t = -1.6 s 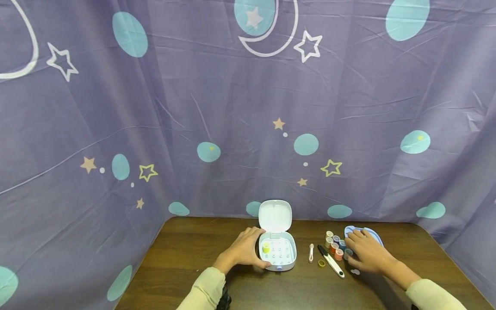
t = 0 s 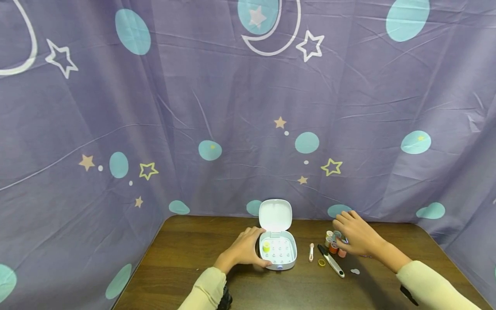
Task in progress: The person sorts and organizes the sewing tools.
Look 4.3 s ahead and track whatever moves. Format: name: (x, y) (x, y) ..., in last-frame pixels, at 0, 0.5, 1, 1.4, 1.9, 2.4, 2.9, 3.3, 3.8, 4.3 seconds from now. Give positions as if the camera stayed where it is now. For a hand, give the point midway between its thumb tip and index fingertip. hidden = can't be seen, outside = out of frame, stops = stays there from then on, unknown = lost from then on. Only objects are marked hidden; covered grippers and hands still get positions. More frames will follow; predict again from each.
gray-green thread spool: (336, 235) (311, 229) (296, 229) (287, 228) (280, 234) (277, 241) (274, 243) stops
right hand: (332, 236) (307, 228) (291, 228) (282, 227) (274, 233) (271, 239) (268, 242) stops

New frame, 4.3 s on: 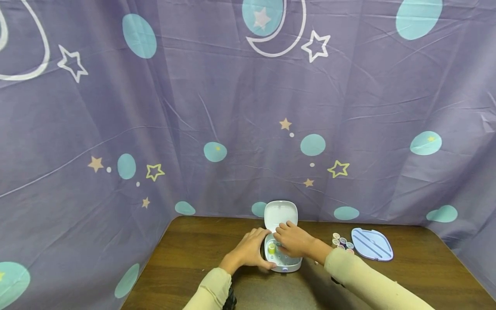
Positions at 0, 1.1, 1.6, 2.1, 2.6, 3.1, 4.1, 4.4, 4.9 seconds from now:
right hand: (273, 244) (273, 244) (288, 232) (321, 226) (342, 245) (345, 253) (344, 253) (344, 256) (344, 251)

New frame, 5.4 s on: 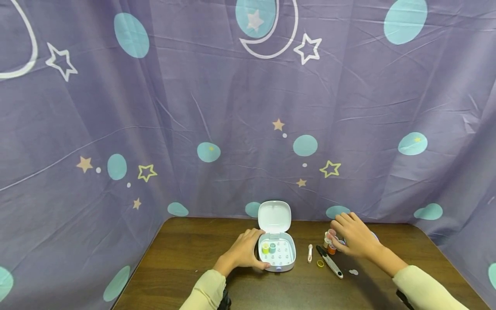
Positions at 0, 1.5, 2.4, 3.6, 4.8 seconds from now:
pink thread spool: (331, 234) (285, 231) (281, 241) (279, 247) (279, 248)
right hand: (327, 235) (280, 231) (276, 238) (273, 245) (272, 245)

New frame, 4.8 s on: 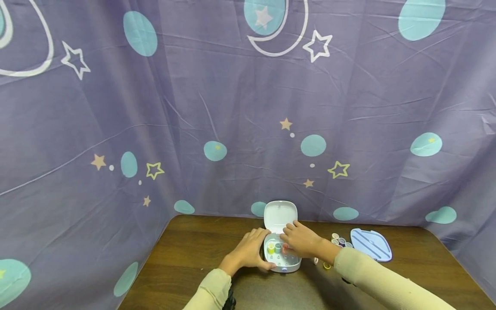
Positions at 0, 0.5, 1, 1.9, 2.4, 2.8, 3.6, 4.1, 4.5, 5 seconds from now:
blue thread spool: (349, 245) (349, 245) (349, 245) (349, 245) (349, 245) (348, 248) (349, 249) (352, 246) (346, 238) (322, 231)
right hand: (278, 245) (289, 239) (321, 227) (343, 245) (343, 246) (343, 246) (343, 247) (348, 245) (343, 237) (317, 229)

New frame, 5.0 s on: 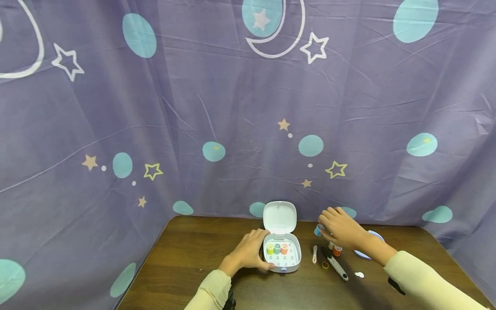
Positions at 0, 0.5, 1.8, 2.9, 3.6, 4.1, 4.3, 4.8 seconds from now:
blue thread spool: (319, 230) (301, 233) (294, 245) (292, 248) stops
right hand: (315, 228) (297, 230) (288, 242) (287, 245) (287, 246) (286, 245) (287, 243) (305, 225)

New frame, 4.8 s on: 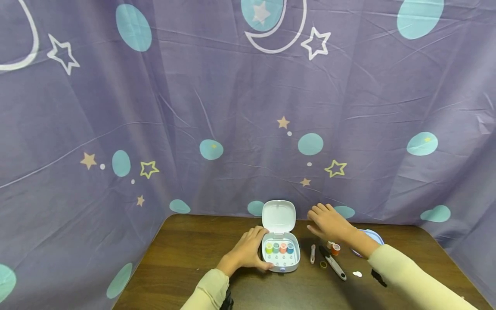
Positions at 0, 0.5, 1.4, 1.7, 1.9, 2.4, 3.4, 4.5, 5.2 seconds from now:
orange thread spool: (335, 250) (335, 250) (335, 250) (335, 250) (335, 250) (336, 249) (339, 251) (326, 240) (306, 238)
right hand: (303, 224) (327, 232) (332, 247) (331, 247) (330, 247) (330, 249) (334, 250) (321, 238) (302, 236)

